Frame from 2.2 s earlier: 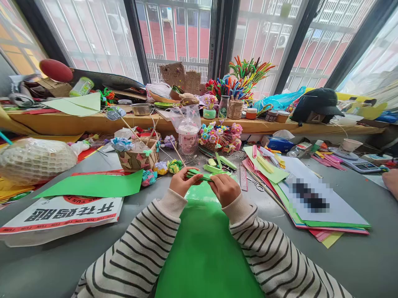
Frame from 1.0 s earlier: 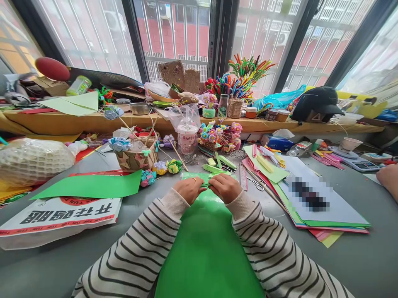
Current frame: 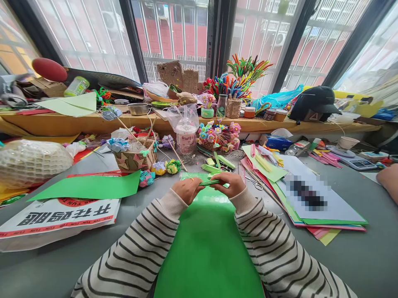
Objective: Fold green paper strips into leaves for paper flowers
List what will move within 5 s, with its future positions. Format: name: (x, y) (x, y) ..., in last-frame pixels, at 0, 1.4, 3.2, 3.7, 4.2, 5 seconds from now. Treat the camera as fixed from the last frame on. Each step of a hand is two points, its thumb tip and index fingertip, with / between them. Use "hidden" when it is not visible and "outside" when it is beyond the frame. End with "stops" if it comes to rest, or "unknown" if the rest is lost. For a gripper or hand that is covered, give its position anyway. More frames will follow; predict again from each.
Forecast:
folded green paper strips: (208, 182) (181, 161) (184, 164) (197, 172) (200, 181) (200, 181)
left hand: (203, 187)/(200, 185) (180, 166)/(181, 174) (183, 169)/(184, 177) (192, 178)/(191, 181) (200, 186)/(201, 188) (200, 183)/(199, 187)
right hand: (212, 185)/(210, 183) (215, 156)/(212, 157) (222, 150)/(220, 150) (224, 170)/(222, 171) (199, 179)/(198, 174) (198, 182)/(196, 178)

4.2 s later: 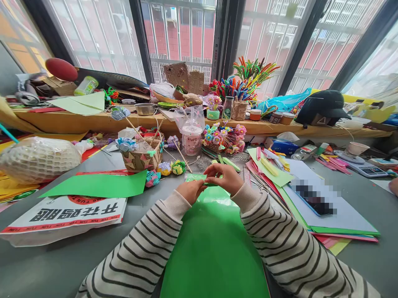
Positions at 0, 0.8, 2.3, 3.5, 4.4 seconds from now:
right hand: (205, 181)/(204, 176) (204, 184)/(201, 180) (211, 186)/(209, 184) (246, 153)/(246, 153) (208, 180)/(210, 182)

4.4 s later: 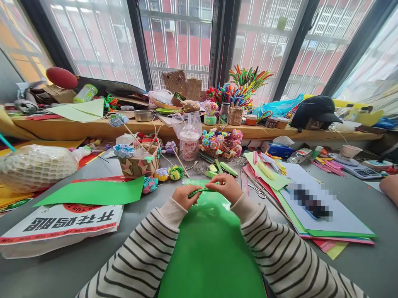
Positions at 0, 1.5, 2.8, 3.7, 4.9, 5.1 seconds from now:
folded green paper strips: (199, 191) (199, 193) (198, 193) (205, 195) (206, 182) (204, 181)
left hand: (201, 193)/(204, 190) (203, 194)/(206, 190) (206, 197)/(202, 188) (208, 197)/(201, 199) (201, 184)/(198, 193) (199, 183)/(197, 191)
right hand: (206, 185)/(207, 187) (203, 195)/(203, 188) (205, 192)/(207, 192) (202, 199)/(205, 197) (205, 181)/(204, 167) (200, 180)/(196, 167)

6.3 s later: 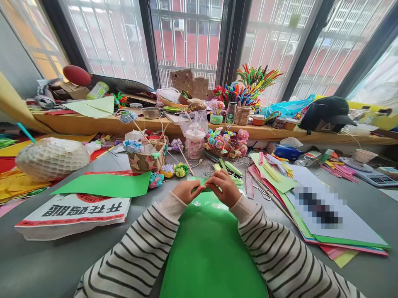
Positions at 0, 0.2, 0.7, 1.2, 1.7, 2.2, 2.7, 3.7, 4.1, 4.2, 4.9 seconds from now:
folded green paper strips: (206, 189) (210, 194) (216, 195) (213, 188) (202, 177) (211, 191) (219, 199) (204, 176) (210, 179) (210, 180) (212, 184)
left hand: (204, 188)/(198, 194) (206, 192)/(201, 199) (209, 194)/(206, 203) (206, 189)/(204, 197) (196, 179)/(193, 186) (205, 191)/(202, 198) (211, 197)/(208, 207) (200, 179)/(200, 189) (204, 183)/(203, 192) (205, 184)/(203, 193) (207, 185)/(204, 194)
right hand: (207, 185)/(205, 187) (205, 185)/(206, 187) (210, 185)/(207, 189) (203, 182)/(204, 186) (200, 190)/(201, 192) (208, 181)/(208, 183) (210, 184)/(208, 188) (212, 188)/(207, 183) (207, 186)/(207, 189) (206, 187)/(208, 190) (207, 193)/(207, 184)

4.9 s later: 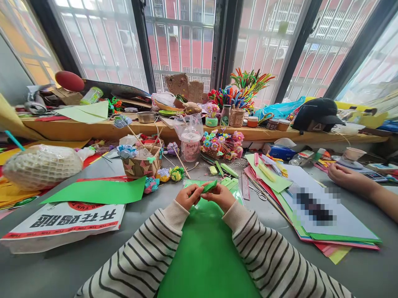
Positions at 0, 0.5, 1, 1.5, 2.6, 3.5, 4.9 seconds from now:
folded green paper strips: (209, 187) (213, 194) (216, 202) (216, 199) (199, 189) (215, 199) (200, 177)
left hand: (203, 188)/(201, 197) (207, 193)/(204, 203) (211, 199)/(207, 209) (210, 201)/(207, 208) (200, 189)/(194, 193) (208, 204)/(203, 205) (195, 181)/(196, 189)
right hand: (204, 196)/(203, 187) (221, 174)/(207, 177) (210, 180)/(207, 183) (208, 181)/(205, 185) (204, 189)/(201, 190) (205, 182)/(203, 185) (200, 191)/(200, 194)

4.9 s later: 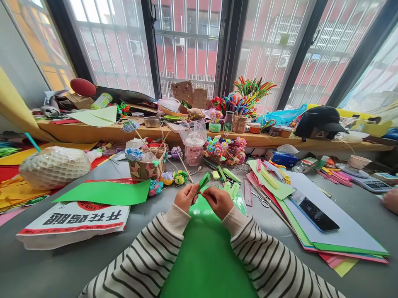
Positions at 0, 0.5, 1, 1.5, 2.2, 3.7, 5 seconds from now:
folded green paper strips: (203, 181) (207, 186) (204, 192) (206, 189) (204, 193) (216, 207) (213, 196)
thin wire: (201, 194) hidden hidden hidden (211, 223) (206, 200) hidden
left hand: (199, 185)/(199, 193) (202, 192)/(202, 190) (206, 195)/(201, 197) (204, 192)/(200, 195) (205, 194)/(201, 196) (209, 205)/(207, 214) (206, 199)/(206, 203)
right hand: (203, 195)/(203, 198) (205, 197)/(204, 199) (208, 194)/(210, 195) (212, 191)/(215, 194) (204, 198)/(210, 201) (204, 198)/(206, 198) (207, 201)/(207, 197)

